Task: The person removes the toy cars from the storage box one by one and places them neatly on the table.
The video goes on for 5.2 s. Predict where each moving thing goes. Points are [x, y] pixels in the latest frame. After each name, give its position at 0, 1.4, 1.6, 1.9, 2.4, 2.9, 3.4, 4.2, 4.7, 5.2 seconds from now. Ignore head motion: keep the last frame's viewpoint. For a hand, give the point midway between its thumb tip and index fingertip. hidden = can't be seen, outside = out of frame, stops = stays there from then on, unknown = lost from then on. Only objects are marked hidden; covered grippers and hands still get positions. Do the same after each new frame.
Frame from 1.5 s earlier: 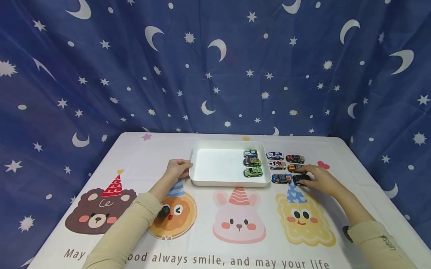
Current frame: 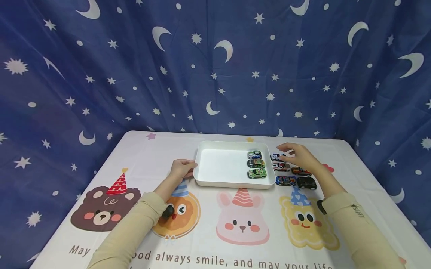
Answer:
white and green toy car: [254, 155] [254, 155] [254, 155] [253, 154] [254, 154] [254, 154] [254, 152] [258, 151] [261, 151] [266, 151]

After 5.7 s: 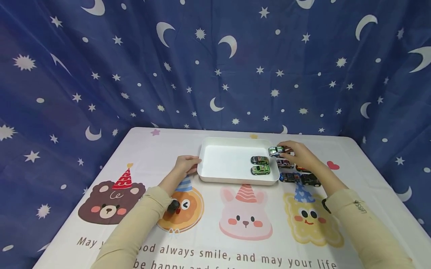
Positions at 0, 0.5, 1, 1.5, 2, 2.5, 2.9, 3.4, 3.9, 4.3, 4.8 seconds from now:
white and green toy car: [279, 151] [286, 154] [305, 156] [315, 158] [326, 158] [328, 161] [323, 160] stops
right hand: [278, 150] [288, 153] [305, 156] [318, 159] [327, 159] [329, 161] [325, 160] [326, 162] [327, 161] [327, 159] [322, 155]

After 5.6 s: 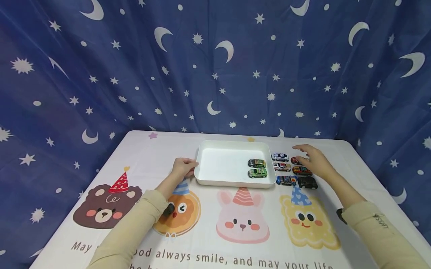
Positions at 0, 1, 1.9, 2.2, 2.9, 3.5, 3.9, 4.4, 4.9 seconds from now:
right hand: [294, 152] [269, 153] unknown

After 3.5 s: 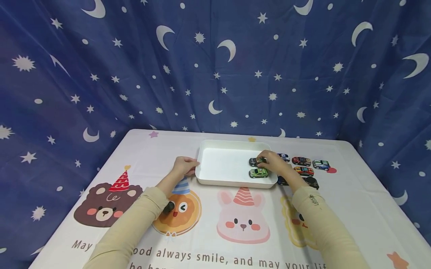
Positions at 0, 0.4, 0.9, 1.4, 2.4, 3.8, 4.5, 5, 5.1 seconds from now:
black and green toy car: [258, 161] [257, 161] [257, 160] [255, 162] [267, 163] [302, 174] [321, 174] [328, 172] [327, 171]
right hand: [256, 163] [256, 162] [255, 162] [253, 164] [265, 164] [301, 174] [318, 175] [325, 172] [325, 173]

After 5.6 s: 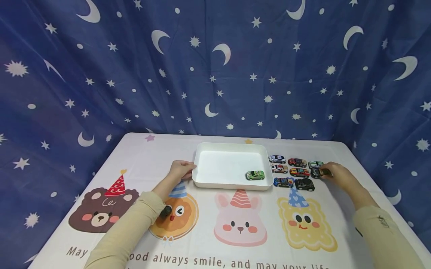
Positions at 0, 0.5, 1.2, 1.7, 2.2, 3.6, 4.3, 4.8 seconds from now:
right hand: [321, 175] [321, 175] [320, 173] [310, 169] [295, 168] [253, 172] [256, 174] [257, 175]

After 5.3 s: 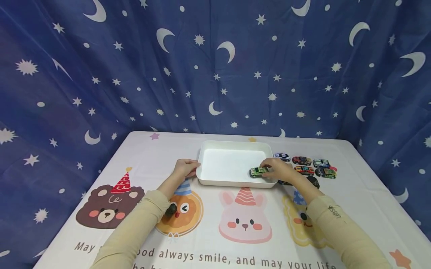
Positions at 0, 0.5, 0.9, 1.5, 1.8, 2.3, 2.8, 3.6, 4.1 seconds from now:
light green toy car: [259, 172] [258, 168] [262, 169] [277, 174] [284, 176] [297, 180] [312, 183] [335, 185] [330, 183]
right hand: [260, 172] [259, 170] [263, 171] [278, 175] [285, 176] [298, 179] [314, 184] [337, 186] [333, 185]

